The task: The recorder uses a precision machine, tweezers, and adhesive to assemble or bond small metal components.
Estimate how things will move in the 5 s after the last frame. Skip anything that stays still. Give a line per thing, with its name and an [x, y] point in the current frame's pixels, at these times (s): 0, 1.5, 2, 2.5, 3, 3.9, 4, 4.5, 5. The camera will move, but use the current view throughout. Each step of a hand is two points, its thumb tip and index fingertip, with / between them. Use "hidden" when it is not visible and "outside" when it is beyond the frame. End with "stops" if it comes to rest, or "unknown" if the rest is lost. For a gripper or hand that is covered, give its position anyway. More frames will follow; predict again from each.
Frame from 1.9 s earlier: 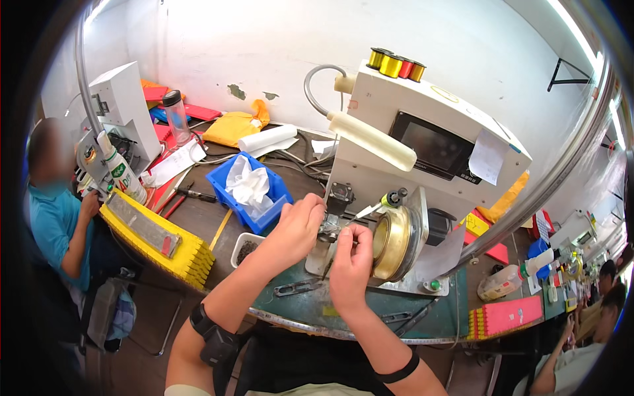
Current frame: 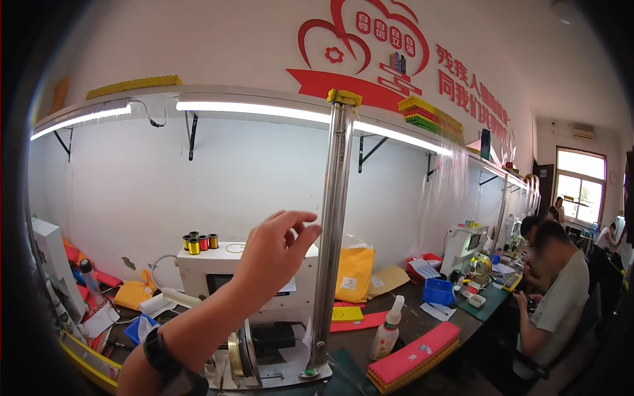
thin clear fishing line: hidden hidden hidden hidden hidden hidden hidden [348, 209] [302, 290]
left hand: [326, 232]/[322, 224] [346, 176]/[349, 180] [349, 176]/[350, 184] [338, 178]/[340, 185] [334, 184]/[336, 191] [347, 217]/[338, 198] [353, 219]/[338, 200] [346, 212]/[344, 214] [293, 295]/[300, 293]
right hand: outside outside outside [477, 392]/[468, 387] outside outside outside outside outside

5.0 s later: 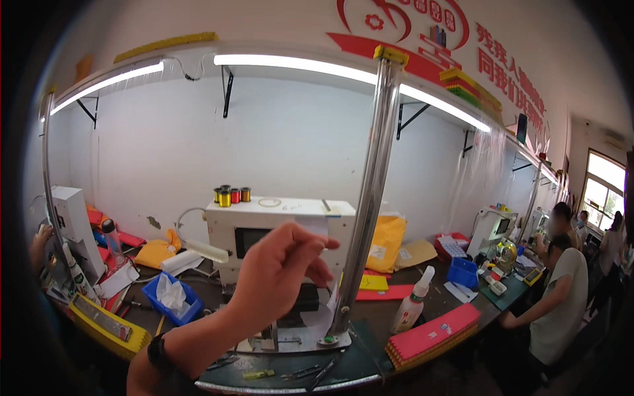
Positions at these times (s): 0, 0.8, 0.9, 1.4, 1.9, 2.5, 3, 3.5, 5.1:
thin clear fishing line: [327, 246] hidden hidden hidden [274, 347] [272, 350] [272, 348] [264, 313] [249, 309]
left hand: [316, 250]/[324, 248] [240, 387]/[246, 377] [236, 374]/[244, 362] [270, 357]/[280, 344] [257, 352]/[263, 340] [256, 353]/[263, 343] [251, 355]/[262, 341] [235, 317]/[236, 306] [167, 317]/[169, 312]
right hand: outside outside outside [289, 364]/[288, 347] [285, 359]/[276, 354] [280, 365]/[271, 348] [274, 355]/[270, 351] [294, 314]/[295, 313] [335, 310]/[333, 305]

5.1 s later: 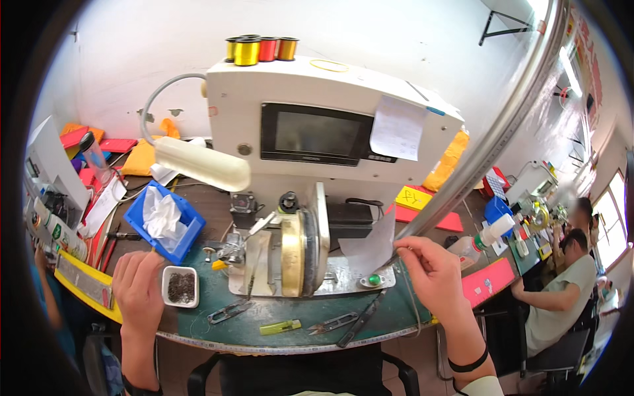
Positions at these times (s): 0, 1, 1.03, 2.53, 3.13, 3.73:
thin clear fishing line: [277, 249] [290, 255] [289, 255] [301, 259] [299, 263] hidden
left hand: [154, 268]/[155, 263] [158, 275]/[159, 269] [158, 276]/[160, 270] [209, 259]/[210, 251] [207, 270]/[209, 260] [247, 313]/[254, 305]
right hand: [400, 254]/[398, 246] [415, 258]/[411, 251] [413, 260]/[409, 252] [408, 266]/[400, 263] [409, 274]/[401, 267] [367, 335]/[360, 326]

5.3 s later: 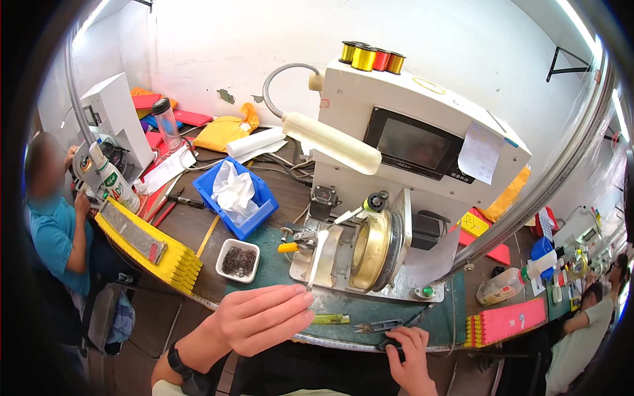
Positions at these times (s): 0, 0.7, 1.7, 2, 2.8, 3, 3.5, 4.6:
left hand: [298, 319]/[308, 310] [300, 319]/[312, 307] [303, 223]/[318, 217] [310, 233]/[320, 233] [318, 239]/[319, 242] [317, 270]/[319, 273] [304, 355]/[313, 351] [298, 198]/[304, 194]
right hand: [389, 349]/[389, 336] [389, 349]/[389, 335] [377, 355]/[365, 349] [361, 351]/[345, 348] [347, 294]/[330, 282] [337, 281]/[315, 269] [318, 273]/[306, 275] [326, 260]/[326, 262]

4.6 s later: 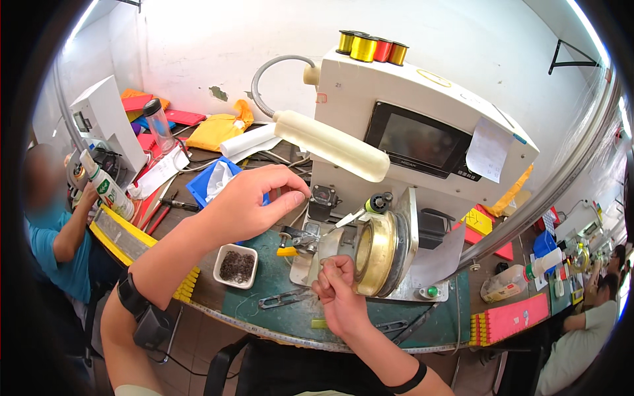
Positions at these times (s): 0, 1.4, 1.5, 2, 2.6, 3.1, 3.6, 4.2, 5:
left hand: [296, 200]/[302, 196] [321, 236]/[321, 243] [325, 231]/[320, 234] [298, 256]/[319, 246] [294, 321]/[306, 316] [296, 312]/[305, 312] [294, 308]/[302, 309] stops
right hand: [328, 263]/[328, 265] [334, 246]/[325, 247] [331, 255]/[321, 249] [372, 332]/[358, 330] [390, 362]/[383, 352] [409, 356]/[418, 336] [414, 353]/[422, 335] unknown

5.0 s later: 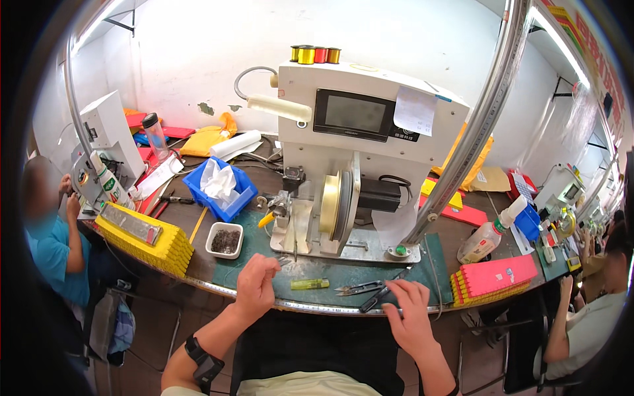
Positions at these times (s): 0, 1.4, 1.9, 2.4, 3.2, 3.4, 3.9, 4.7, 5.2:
metal thread snips: [360, 288] [416, 297] [402, 302] [387, 308] [302, 263] [299, 258] [296, 242] [298, 231] [297, 230]
left hand: [272, 268]/[277, 268] [224, 179]/[227, 180] [254, 192]/[253, 195] [259, 217]/[260, 198] [274, 201]/[272, 198] [281, 205]/[280, 204] [279, 218]/[279, 214] [281, 225]/[281, 220] [279, 226]/[283, 218]
right hand: [386, 306]/[393, 284] [426, 282]/[417, 281] [412, 293]/[392, 302] [397, 296]/[372, 301] [311, 258]/[288, 271] [307, 251]/[286, 265] [305, 232]/[284, 246] [308, 226]/[290, 238] [308, 223]/[290, 237]

